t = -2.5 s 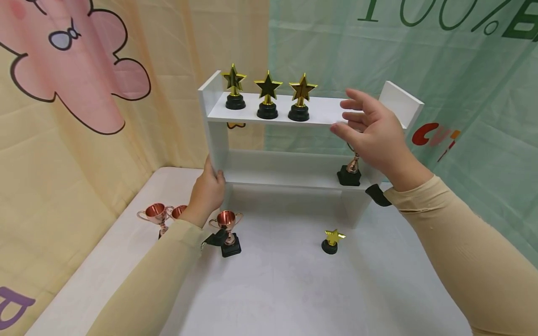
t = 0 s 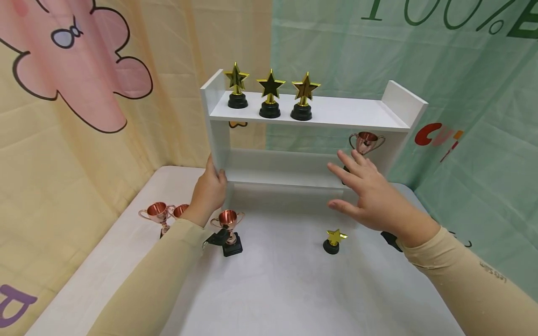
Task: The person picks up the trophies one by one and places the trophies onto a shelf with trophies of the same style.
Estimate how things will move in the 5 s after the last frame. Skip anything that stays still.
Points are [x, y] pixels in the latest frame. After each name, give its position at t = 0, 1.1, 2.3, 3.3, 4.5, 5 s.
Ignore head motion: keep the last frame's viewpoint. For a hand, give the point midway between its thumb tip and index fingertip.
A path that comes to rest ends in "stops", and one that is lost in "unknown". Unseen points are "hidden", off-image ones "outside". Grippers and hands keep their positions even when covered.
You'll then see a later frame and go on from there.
right hand: [329, 186] [329, 205] [329, 228] [332, 237] stops

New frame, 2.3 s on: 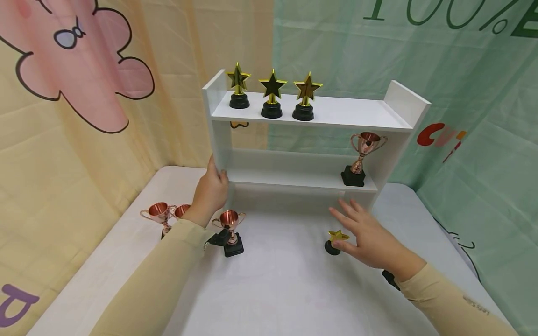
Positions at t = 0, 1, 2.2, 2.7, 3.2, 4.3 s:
gold star trophy: [335, 242] [335, 242] [335, 243] [335, 243] [335, 243] [339, 221]
right hand: [331, 228] [334, 238] [334, 239] [334, 239] [334, 239] [340, 217]

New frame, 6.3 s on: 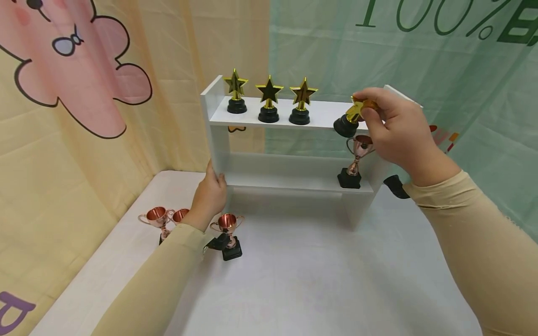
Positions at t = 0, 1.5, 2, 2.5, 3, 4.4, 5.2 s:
gold star trophy: [352, 118] [335, 107] stops
right hand: [358, 102] [334, 91] [334, 90] [339, 86] [337, 88] stops

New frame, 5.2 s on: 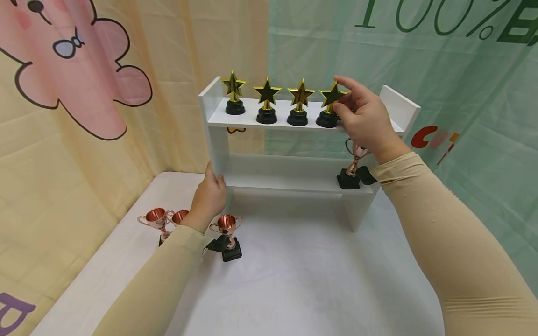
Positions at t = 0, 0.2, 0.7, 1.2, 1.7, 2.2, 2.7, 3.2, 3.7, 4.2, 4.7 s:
right hand: [333, 90] [333, 90] [334, 89] [335, 89] [334, 87] [341, 84] [364, 90] [383, 106] [398, 123] [396, 148] [386, 167]

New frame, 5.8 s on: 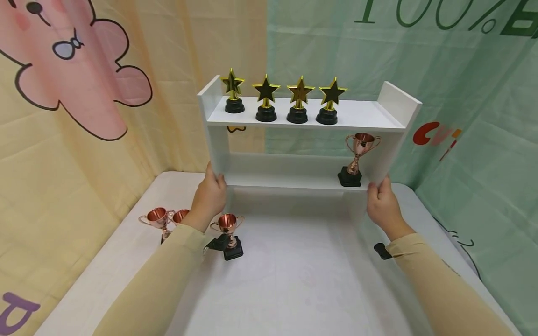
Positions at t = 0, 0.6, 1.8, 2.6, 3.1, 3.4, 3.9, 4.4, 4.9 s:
left hand: [215, 165] [215, 165] [207, 185] [226, 224] stops

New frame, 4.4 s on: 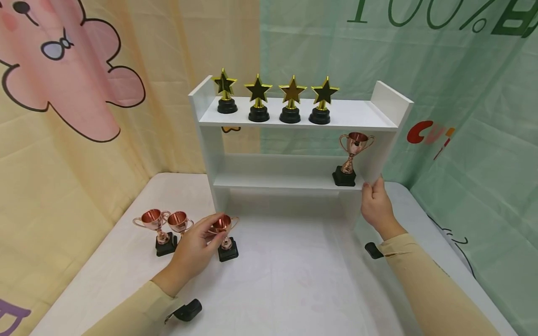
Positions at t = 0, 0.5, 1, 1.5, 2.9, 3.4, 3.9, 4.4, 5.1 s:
copper cup trophy: [225, 237] [226, 237] [229, 238] [245, 228] [289, 185] [298, 175] [303, 169] [307, 163] [313, 160]
left hand: [222, 225] [223, 224] [228, 225] [244, 214] [292, 167] [302, 156] [309, 150] [316, 146] [321, 142]

